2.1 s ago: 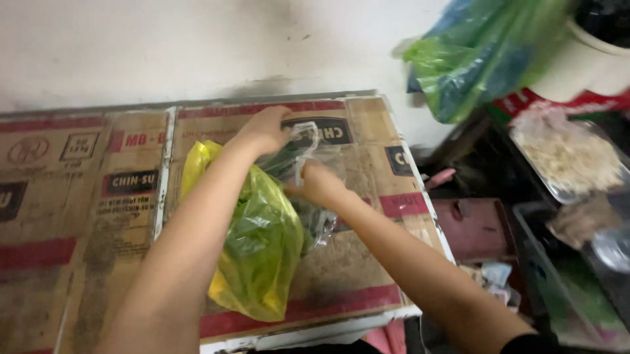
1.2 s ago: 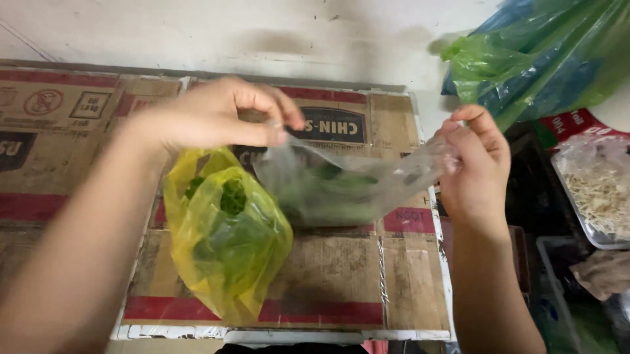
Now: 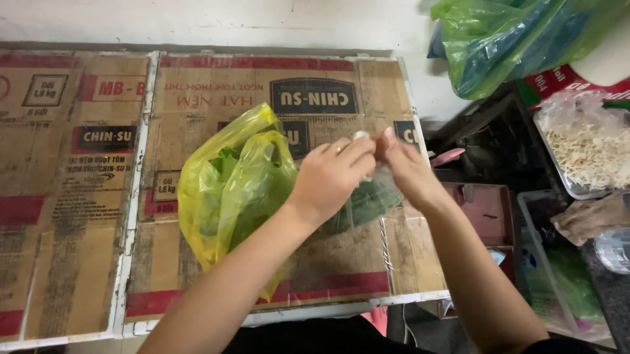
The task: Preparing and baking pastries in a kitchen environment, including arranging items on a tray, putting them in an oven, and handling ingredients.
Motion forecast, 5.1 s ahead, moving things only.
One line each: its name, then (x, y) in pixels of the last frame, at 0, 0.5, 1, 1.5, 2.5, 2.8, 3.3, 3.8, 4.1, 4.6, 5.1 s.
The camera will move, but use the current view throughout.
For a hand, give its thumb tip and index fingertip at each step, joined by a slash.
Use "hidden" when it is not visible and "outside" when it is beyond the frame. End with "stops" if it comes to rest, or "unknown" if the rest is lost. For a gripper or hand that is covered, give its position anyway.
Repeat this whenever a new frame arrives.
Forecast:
clear plastic bag of green vegetables: (366, 199) (352, 189) (347, 197) (350, 200) (252, 258) (214, 327) outside (16, 220) outside outside (12, 227)
cardboard-covered freezer lid: (61, 192) (61, 192) (61, 192) (61, 192) outside outside (77, 44) stops
green food packet: hidden hidden hidden hidden hidden (39, 220) (39, 220) (39, 220) (58, 215) (12, 252) outside
left hand: (372, 155)/(372, 156) (333, 213)/(341, 212) (329, 210)/(330, 201) (213, 294)/(219, 281) outside outside outside (14, 254)/(32, 235) (59, 230)/(70, 221) (33, 283)/(26, 280) outside
right hand: (389, 134)/(362, 144) (378, 141)/(376, 146) (373, 191)/(367, 194) (386, 166)/(380, 162) (288, 223)/(285, 206) (193, 234)/(193, 253) outside outside outside outside outside

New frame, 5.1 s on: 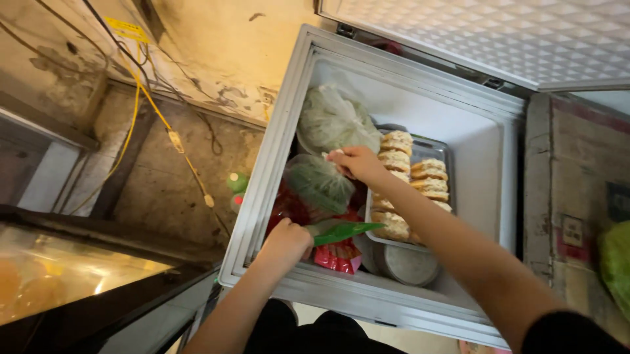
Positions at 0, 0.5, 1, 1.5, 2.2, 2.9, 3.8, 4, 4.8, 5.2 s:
clear plastic bag of green vegetables: (318, 184) (325, 167) (337, 168) hidden hidden hidden hidden hidden hidden hidden
cardboard-covered freezer lid: (487, 34) (487, 34) (487, 34) (487, 34) (520, 99) (594, 242) outside outside hidden hidden
green food packet: (337, 232) (349, 212) (372, 186) (361, 221) (361, 221) (361, 221) hidden hidden hidden hidden
left hand: (309, 247)/(302, 255) (327, 225)/(317, 217) (330, 189)/(326, 192) (303, 224)/(297, 224) unknown
right hand: (333, 154)/(333, 162) (364, 160)/(361, 153) (455, 225)/(450, 218) (518, 230)/(505, 221) (604, 241)/(591, 226) outside outside outside outside outside

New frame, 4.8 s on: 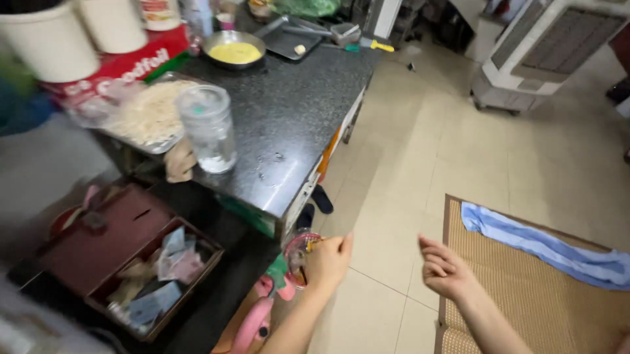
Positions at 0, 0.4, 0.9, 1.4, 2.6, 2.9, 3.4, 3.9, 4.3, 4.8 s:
gray rolling pin: (307, 29) (307, 29) (307, 29) (307, 29) (300, 28) (312, 18) stops
empty steel baking tray: (290, 37) (290, 37) (290, 37) (290, 37) (290, 37) (297, 46) (303, 44) (314, 41) (320, 46) (328, 42)
lump of pale dough: (299, 49) (299, 49) (299, 49) (299, 49) (299, 49) (299, 49) (299, 49) (299, 49) (299, 49) (329, 100)
left hand: (349, 239)/(341, 254) (375, 159)/(372, 165) (335, 109)/(328, 105) (312, 93)/(306, 90) (309, 72)/(302, 79) (306, 78)/(304, 82) (313, 76)/(312, 79) (321, 68)/(313, 70) (331, 96)/(325, 103) (339, 82)/(328, 85)
right hand: (429, 239)/(425, 234) (456, 202)/(459, 197) (447, 111)/(445, 109) (398, 79)/(395, 77) (325, 10)/(320, 8) (336, 1)/(334, 1) (356, 13)/(351, 6) (358, 23)/(355, 12) (357, 34)/(353, 31) (350, 54)/(348, 56)

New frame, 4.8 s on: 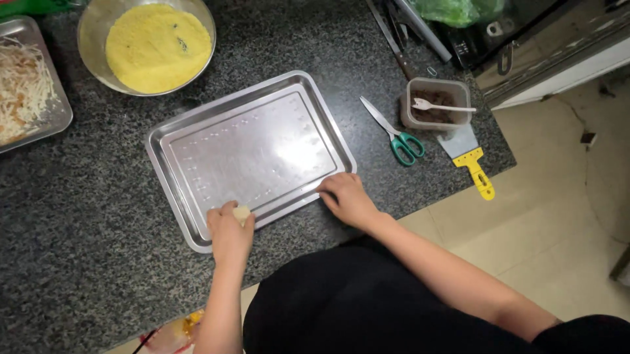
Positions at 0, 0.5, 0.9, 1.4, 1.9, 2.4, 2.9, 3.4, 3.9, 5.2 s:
lump of pale dough: (241, 213) (303, 192) (312, 194) (326, 204) (323, 210) (333, 207) (328, 194) (336, 201) (345, 205) (335, 202)
small dough ball: hidden hidden hidden hidden (370, 124) (372, 145) (374, 166) (365, 165) (369, 162) (364, 166)
left hand: (255, 221)/(236, 208) (312, 197)/(295, 179) (329, 201)/(307, 167) (327, 190)/(335, 187) (321, 200)/(331, 196) (341, 175)/(354, 180) (353, 175)/(352, 169) (355, 168)/(351, 156) (359, 152)/(372, 168) (354, 163)/(350, 164)
right hand: (322, 196)/(320, 194) (336, 178)/(326, 178) (327, 193)/(317, 180) (337, 182)/(329, 182) (365, 133)/(360, 137) (380, 173)/(374, 166) (394, 170)/(398, 152) (384, 165)/(376, 156) (376, 158)/(373, 163) (371, 168)/(362, 162)

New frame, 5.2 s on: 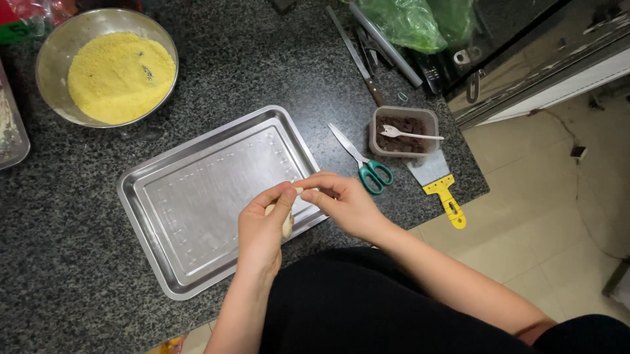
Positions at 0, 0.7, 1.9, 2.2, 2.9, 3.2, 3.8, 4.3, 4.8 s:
lump of pale dough: (283, 222) (291, 228) (301, 242) (304, 241) (294, 221) (307, 241) (306, 244) (305, 252) (296, 258)
small dough ball: (299, 191) (301, 190) (295, 203) (300, 207) (313, 198) (325, 205) (321, 209) (318, 220) hidden
left hand: (289, 189)/(289, 188) (289, 187)/(299, 193) (286, 202)/(304, 203) (297, 205)/(307, 201) (308, 201)/(321, 202) (310, 207)/(318, 202) (307, 207)/(317, 208) (301, 217)/(314, 221) (287, 221)/(289, 215)
right hand: (304, 193)/(296, 187) (308, 192)/(305, 192) (296, 205)/(298, 202) (303, 207)/(307, 205) (318, 203)/(309, 191) (327, 202)/(314, 196) (318, 215)/(310, 201) (311, 228)/(305, 214) (298, 205)/(301, 206)

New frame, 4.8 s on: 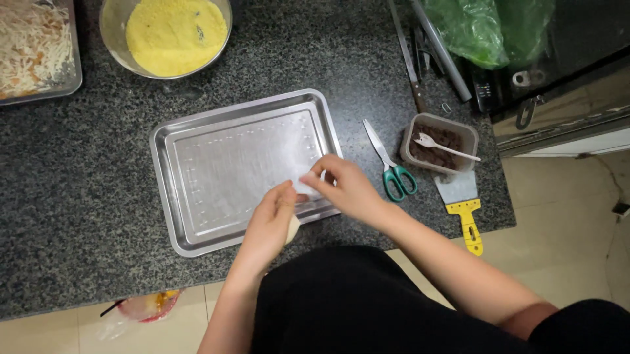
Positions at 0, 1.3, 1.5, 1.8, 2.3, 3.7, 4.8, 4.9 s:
lump of pale dough: (292, 228) (309, 197) (307, 195) (308, 204) (307, 192) (297, 195) (290, 196) (286, 194)
small dough ball: hidden hidden hidden hidden hidden (330, 175) (320, 177) (314, 178)
left hand: (293, 189)/(297, 187) (301, 184)/(309, 166) (303, 185)/(296, 153) (304, 181)/(319, 171) (314, 185)/(328, 194) (322, 176)/(325, 171) (319, 181)/(316, 174) (318, 182)/(310, 173)
right hand: (307, 177)/(310, 181) (308, 196)/(308, 185) (304, 210)/(305, 183) (306, 200)/(302, 190) (317, 179)/(315, 178) (334, 181)/(330, 178) (324, 182)/(320, 175) (323, 182)/(315, 176)

